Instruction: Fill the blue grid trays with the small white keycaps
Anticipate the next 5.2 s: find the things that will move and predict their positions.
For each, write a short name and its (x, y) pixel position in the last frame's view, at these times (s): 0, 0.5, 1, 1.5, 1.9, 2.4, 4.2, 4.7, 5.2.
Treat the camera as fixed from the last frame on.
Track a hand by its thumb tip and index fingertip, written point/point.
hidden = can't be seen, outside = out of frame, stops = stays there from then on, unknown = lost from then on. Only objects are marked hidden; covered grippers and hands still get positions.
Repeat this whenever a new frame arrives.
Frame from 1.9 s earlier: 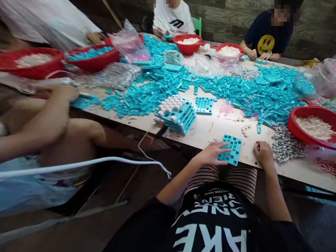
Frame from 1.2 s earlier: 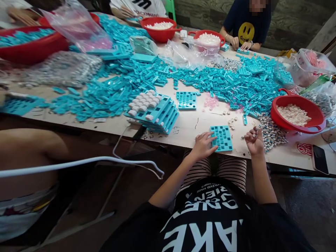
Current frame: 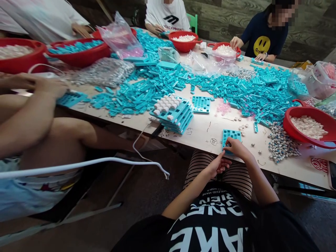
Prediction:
blue grid tray: (232, 142) (232, 142) (235, 146) (234, 146) (232, 145) (233, 146) (224, 146) (225, 144) (225, 147)
left hand: (224, 151)/(231, 164) (223, 151)/(228, 162) (223, 155)/(228, 166) (226, 156)/(229, 166) (224, 157)/(227, 167) (219, 129)/(223, 122) (221, 153)/(220, 142) (214, 143)/(221, 149) (233, 137)/(230, 145)
right hand: (225, 149)/(226, 146) (226, 148)/(226, 147) (226, 152)/(226, 150) (228, 153)/(227, 152) (227, 153)/(227, 150) (227, 151)/(225, 151) (231, 126)/(230, 130) (218, 147)/(214, 146) (232, 143)/(232, 141)

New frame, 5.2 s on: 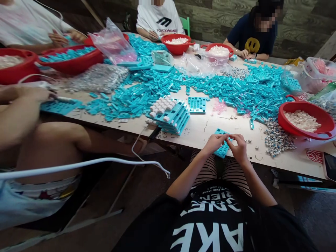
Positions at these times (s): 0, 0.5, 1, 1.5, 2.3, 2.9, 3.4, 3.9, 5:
left hand: (229, 133)/(226, 141) (222, 128)/(220, 137) (227, 143)/(230, 137) (226, 148)/(230, 142) (224, 147)/(228, 141) (221, 143)/(227, 138) stops
right hand: (228, 139)/(228, 137) (230, 139)/(231, 138) (230, 141)/(231, 140) (229, 146)/(230, 146) (228, 145)/(228, 144) (227, 141)/(227, 141) stops

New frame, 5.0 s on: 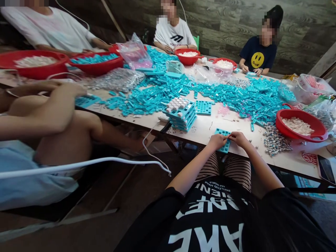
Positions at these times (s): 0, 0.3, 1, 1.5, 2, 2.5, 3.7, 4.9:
blue grid tray: (222, 141) (221, 141) (221, 140) (221, 142) (229, 146) stops
left hand: (226, 139)/(230, 135) (226, 139)/(228, 137) (227, 139)/(228, 140) (231, 138)/(230, 136) (231, 135)/(226, 137) (232, 132)/(232, 136) (227, 131)/(228, 133) (220, 123)/(222, 129)
right hand: (229, 138)/(229, 138) (228, 138)/(227, 138) (251, 135)/(250, 135) (244, 139)/(243, 137) (234, 140)/(233, 139) (231, 135)/(231, 132) (231, 137)/(230, 137) (228, 134)/(227, 130)

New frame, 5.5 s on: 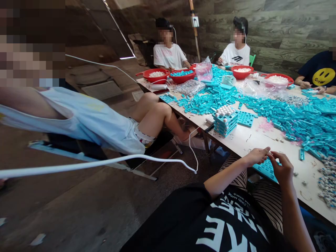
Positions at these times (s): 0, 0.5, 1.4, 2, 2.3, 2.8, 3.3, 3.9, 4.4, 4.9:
blue grid tray: (268, 169) (266, 167) (265, 166) (263, 166) (262, 166) (262, 167) (259, 167) stops
left hand: (271, 146)/(271, 157) (262, 153)/(263, 152) (261, 157)/(264, 152) (259, 159)/(264, 154) (259, 160)/(263, 155) (259, 161)/(261, 158) (261, 174)/(267, 168) (250, 191)/(247, 194) (266, 183)/(262, 187) (265, 190)/(260, 196)
right hand: (269, 155)/(270, 152) (270, 155)/(269, 154) (265, 156)/(263, 155) (264, 158)/(264, 160) (264, 159)/(263, 161) (264, 160)/(263, 160) (321, 183)/(318, 175) outside (257, 196)/(261, 184) (262, 197)/(259, 190)

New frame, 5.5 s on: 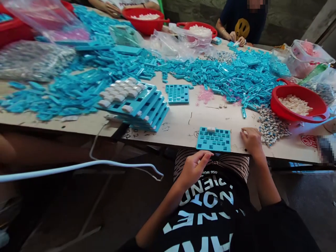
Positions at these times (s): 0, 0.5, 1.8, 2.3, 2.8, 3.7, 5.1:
left hand: (209, 154)/(213, 157) (208, 119)/(205, 125) (216, 117)/(212, 121) (221, 115)/(221, 118) (200, 114)/(207, 112) (215, 132)/(216, 125) (214, 130)/(215, 121)
right hand: (241, 132)/(240, 130) (216, 131)/(216, 129) unknown

